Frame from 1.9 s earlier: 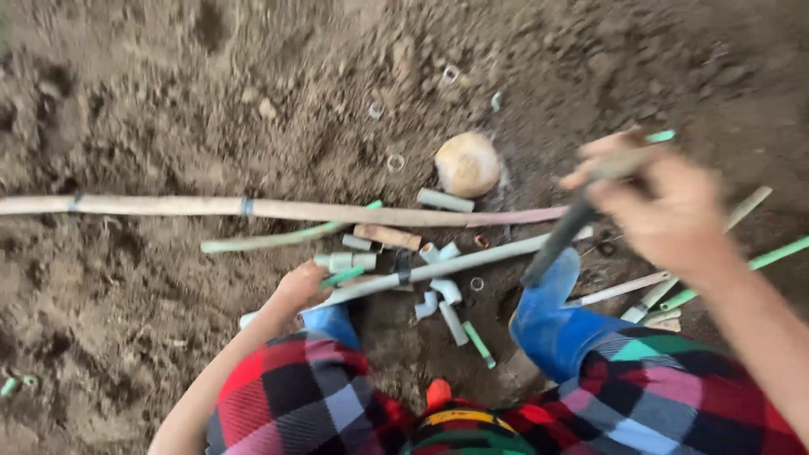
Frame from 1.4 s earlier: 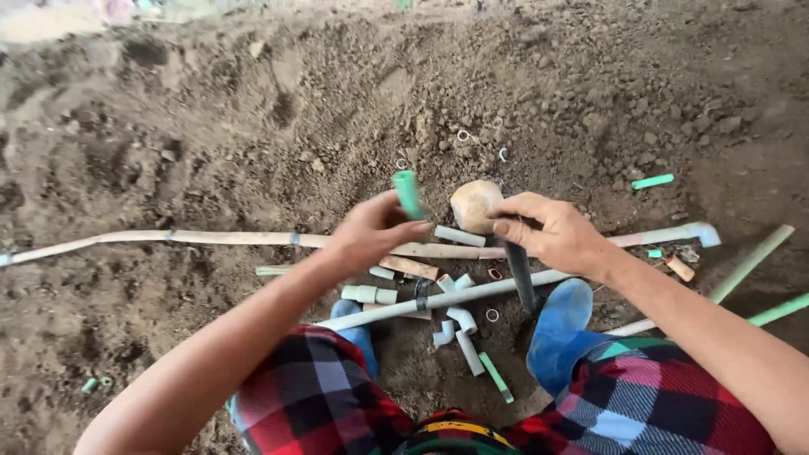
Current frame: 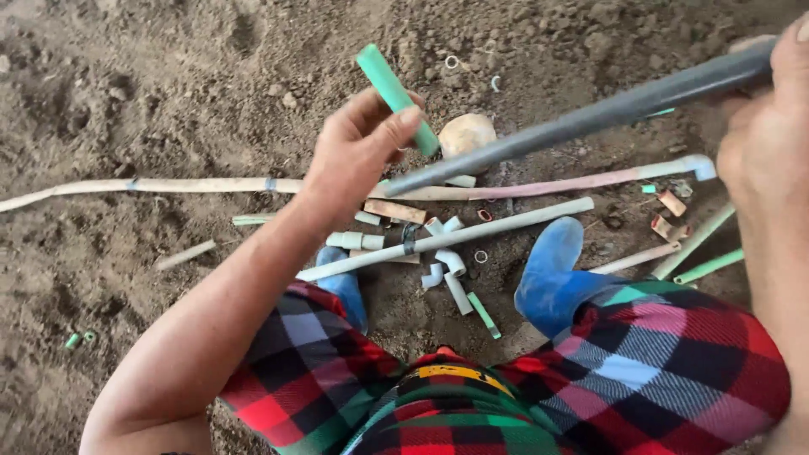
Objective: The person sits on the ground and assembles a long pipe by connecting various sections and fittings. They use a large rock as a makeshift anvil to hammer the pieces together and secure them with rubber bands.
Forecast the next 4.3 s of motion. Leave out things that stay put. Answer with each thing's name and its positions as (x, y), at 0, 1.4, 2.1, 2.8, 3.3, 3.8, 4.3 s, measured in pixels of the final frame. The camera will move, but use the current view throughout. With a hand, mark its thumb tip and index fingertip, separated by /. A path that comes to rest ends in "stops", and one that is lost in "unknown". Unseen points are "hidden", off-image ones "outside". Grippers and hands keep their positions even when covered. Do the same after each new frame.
dark grey pipe: (594, 116) (489, 203) (564, 144) (541, 131) (565, 121) (688, 53) (721, 60)
short green pipe piece: (396, 99) (473, 135) (467, 249) stops
pale stepped pipe coupling: (355, 240) (355, 240) (355, 240) (370, 252) (380, 174) (414, 133) (467, 184)
left hand: (414, 120)/(422, 112) (482, 153)/(477, 118) (362, 217)/(359, 204) (355, 244)/(353, 239) (364, 198)/(370, 164) (395, 183)/(416, 123) (468, 220)/(484, 174)
right hand: outside/(769, 48) (474, 193)/(474, 149) (616, 126)/(626, 78) (568, 130)/(577, 83) (533, 151)/(530, 137) outside outside

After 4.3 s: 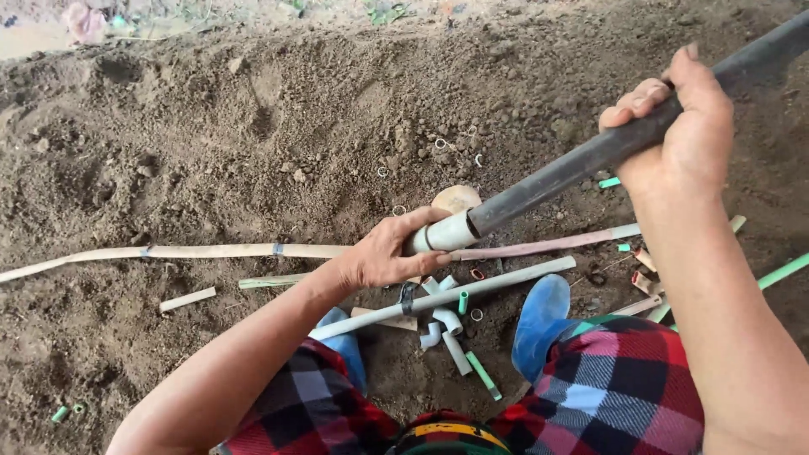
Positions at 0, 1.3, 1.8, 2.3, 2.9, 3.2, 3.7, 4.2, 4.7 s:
dark grey pipe: (619, 143) (539, 152) (522, 160) (466, 168) (406, 206) (399, 213) (396, 211) (401, 214) (388, 225)
pale stepped pipe coupling: (442, 235) (445, 214) (432, 216) hidden hidden hidden hidden hidden (240, 268)
long light grey pipe with dark band: (442, 297) (442, 297) (442, 297) (442, 297) (433, 297) (466, 275) (584, 214) (574, 235) (575, 230)
left hand: (442, 263)/(456, 227) (457, 251)/(455, 198) (449, 245)/(442, 194) (398, 242)/(396, 210) (357, 252)/(350, 236) (355, 256)/(347, 241) (351, 253)/(347, 245) (355, 256)/(352, 240) (342, 265)/(342, 243)
right hand: (692, 54)/(682, 72) (544, 118)/(536, 122) (517, 135)/(512, 148) (489, 230)/(491, 211) (517, 283)/(503, 270) (535, 264)/(535, 258) (661, 230)/(651, 221) (503, 251)/(500, 232) (499, 267)/(494, 254)

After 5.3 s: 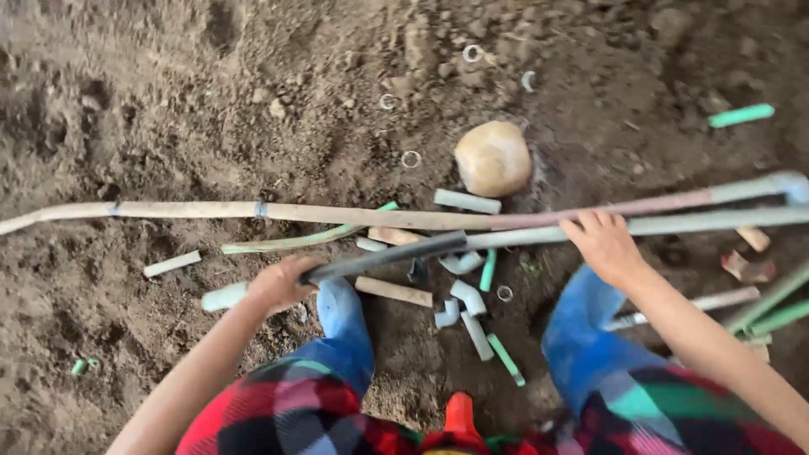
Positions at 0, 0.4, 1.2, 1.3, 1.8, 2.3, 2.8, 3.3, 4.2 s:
dark grey pipe: (360, 264) (364, 213) (373, 174) (374, 172) stops
pale stepped pipe coupling: (226, 297) (236, 228) (257, 188) (259, 187) (270, 186) stops
long light grey pipe with dark band: (657, 225) (583, 174) (580, 144) (577, 143) (497, 130) stops
pale elbow fitting: (460, 263) (460, 263) (460, 263) (460, 263) (471, 257) (443, 227) (396, 242) stops
curved dirty green pipe: (310, 239) (310, 239) (310, 239) (310, 239) (310, 239) (310, 239) (310, 239) (309, 232) (333, 249)
left hand: (314, 287)/(322, 263) (327, 232)/(331, 217) (332, 194)/(339, 168) (341, 191)/(347, 167) (448, 258)/(454, 255) (437, 247)/(435, 237) (388, 222)/(386, 223) (336, 248)/(336, 235) (343, 270)/(364, 264)
right hand: (582, 231)/(561, 222) (653, 205)/(632, 184) (639, 171)/(630, 146) (631, 173)/(623, 140) (579, 186)/(572, 165) (546, 148)/(550, 143) (538, 229)/(525, 211) (549, 234)/(539, 218) (548, 234)/(542, 223)

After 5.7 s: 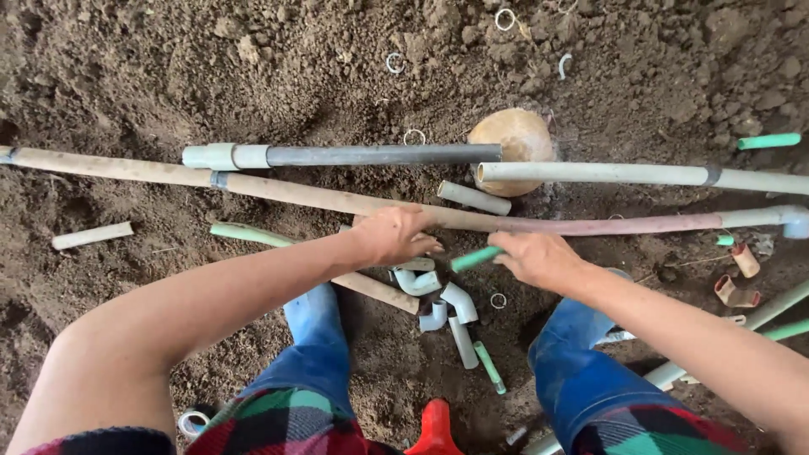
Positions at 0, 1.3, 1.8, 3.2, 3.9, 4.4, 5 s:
dark grey pipe: (383, 155) (383, 155) (383, 155) (377, 154) (344, 152) stops
short green pipe piece: (477, 258) (430, 190) (442, 176) (467, 170) (480, 146) stops
pale stepped pipe coupling: (225, 157) (225, 157) (225, 157) (223, 159) (177, 149) (179, 150) (184, 155)
long light grey pipe with dark band: (664, 174) (662, 175) (661, 155) (674, 153) (667, 133) (654, 132) (645, 127)
left hand: (437, 247)/(431, 232) (423, 199)/(421, 185) (437, 186)/(434, 171) (384, 169)/(403, 140) (354, 159)/(379, 141) (358, 161)/(384, 138) (361, 160)/(385, 136)
right hand: (501, 254)/(494, 242) (529, 207)/(522, 185) (554, 179)/(548, 164) (564, 176)/(540, 157) (535, 155)/(492, 142) (531, 155)/(478, 138) (495, 151)/(515, 156)

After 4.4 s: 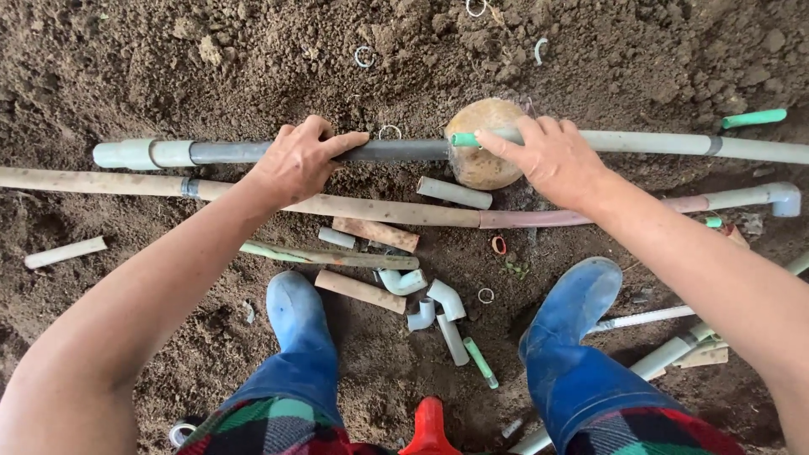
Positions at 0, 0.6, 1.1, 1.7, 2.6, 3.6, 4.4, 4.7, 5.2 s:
dark grey pipe: (322, 152) (325, 150) (329, 148) (350, 146) (358, 162) (360, 160) (323, 156) stops
pale stepped pipe coupling: (143, 154) (149, 159) (157, 161) (177, 149) (190, 162) (196, 160) (177, 171) (180, 172) (171, 170)
long light grey pipe with dark band: (664, 144) (659, 145) (661, 143) (657, 142) (661, 162) (660, 161) (618, 131) (622, 119) (620, 119)
left hand: (341, 157)/(368, 132) (345, 156)/(370, 130) (350, 158)/(373, 129) (368, 155)/(396, 126) (395, 172)/(415, 144) (395, 179)/(419, 128) (435, 161)/(425, 129) (426, 155)/(425, 133) (423, 153)/(422, 130)
right hand: (524, 148)/(468, 131) (486, 146)/(507, 149) (520, 149)/(487, 139) (525, 146)/(491, 123) (516, 154)/(516, 155) (523, 171)/(525, 140) (672, 126)/(653, 141) (684, 113)/(677, 122) (678, 116)/(665, 127)

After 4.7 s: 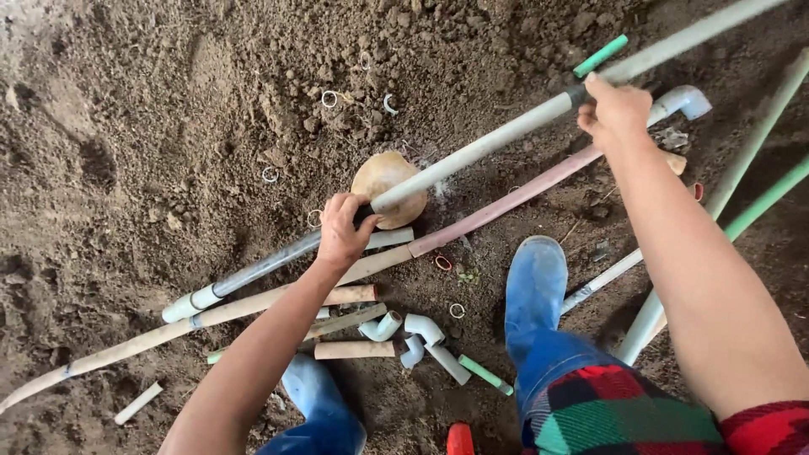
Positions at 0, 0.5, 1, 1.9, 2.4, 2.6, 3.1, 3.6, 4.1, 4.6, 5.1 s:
dark grey pipe: (291, 252) (287, 251) (294, 258) (302, 280) (310, 272) (325, 262) (322, 256) (315, 256) (300, 250) (302, 260) (321, 266)
pale stepped pipe coupling: (191, 303) (184, 304) (193, 308) (191, 315) (182, 313) (188, 306) (198, 294) (195, 300) (191, 315) (203, 322) hidden
long light grey pipe with dark band: (578, 96) (575, 98) (594, 99) (621, 153) (617, 157) (613, 150) (632, 143) (635, 137) (619, 131) (667, 146) (685, 176)
left hand: (376, 216)/(367, 201) (373, 216)/(363, 200) (382, 227)/(369, 199) (362, 288)/(358, 258) (310, 300)/(301, 269) (329, 281)/(321, 262) (416, 242)/(402, 228) (413, 225)/(403, 213) (392, 210)/(384, 186) (400, 216)/(391, 182) (317, 354)/(323, 304)
right hand: (593, 77)/(594, 86) (589, 82)/(587, 96) (591, 154)/(586, 167) (651, 388)/(634, 378) (647, 373)/(632, 353) (671, 336)/(663, 355) (683, 397)/(666, 383) (698, 372)/(689, 394) (709, 454)/(681, 413) (668, 442)/(669, 425) outside/(668, 451)

